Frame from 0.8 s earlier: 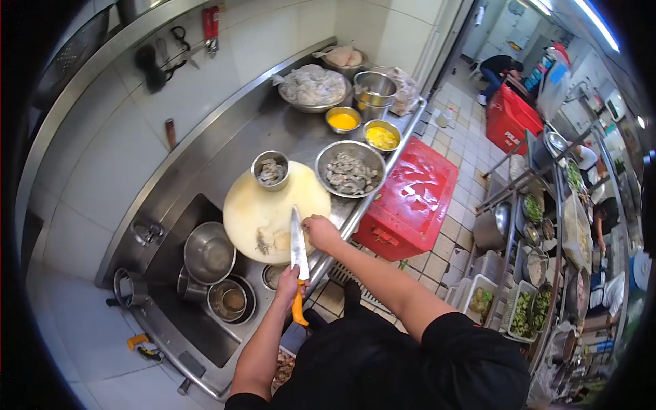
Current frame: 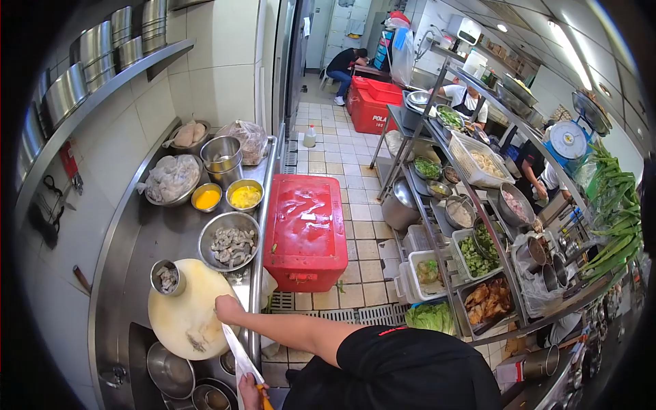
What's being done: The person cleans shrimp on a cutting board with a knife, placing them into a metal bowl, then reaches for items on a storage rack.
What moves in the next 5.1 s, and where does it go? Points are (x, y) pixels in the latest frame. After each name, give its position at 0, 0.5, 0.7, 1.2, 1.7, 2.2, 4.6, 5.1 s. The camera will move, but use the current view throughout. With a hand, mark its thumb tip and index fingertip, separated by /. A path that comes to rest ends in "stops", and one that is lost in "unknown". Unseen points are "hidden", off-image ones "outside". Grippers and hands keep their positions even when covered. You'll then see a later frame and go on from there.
large knife with orange handle: (244, 365) (219, 362) (217, 351) (216, 345) (207, 341) (207, 334) (208, 339) (198, 335)
left hand: (247, 374)/(253, 377) (231, 384)/(236, 383) (228, 372)/(231, 372) (230, 365)/(235, 367) (220, 362)/(224, 364) (218, 355)/(220, 354) (218, 357)/(221, 357) (215, 355)/(207, 353)
right hand: (223, 310)/(222, 310) (224, 316)/(218, 311) (225, 317)/(220, 312) (226, 316)/(222, 310) (233, 310)/(222, 285) (254, 307)/(247, 289) (330, 321)/(340, 319) (345, 325)/(351, 325)

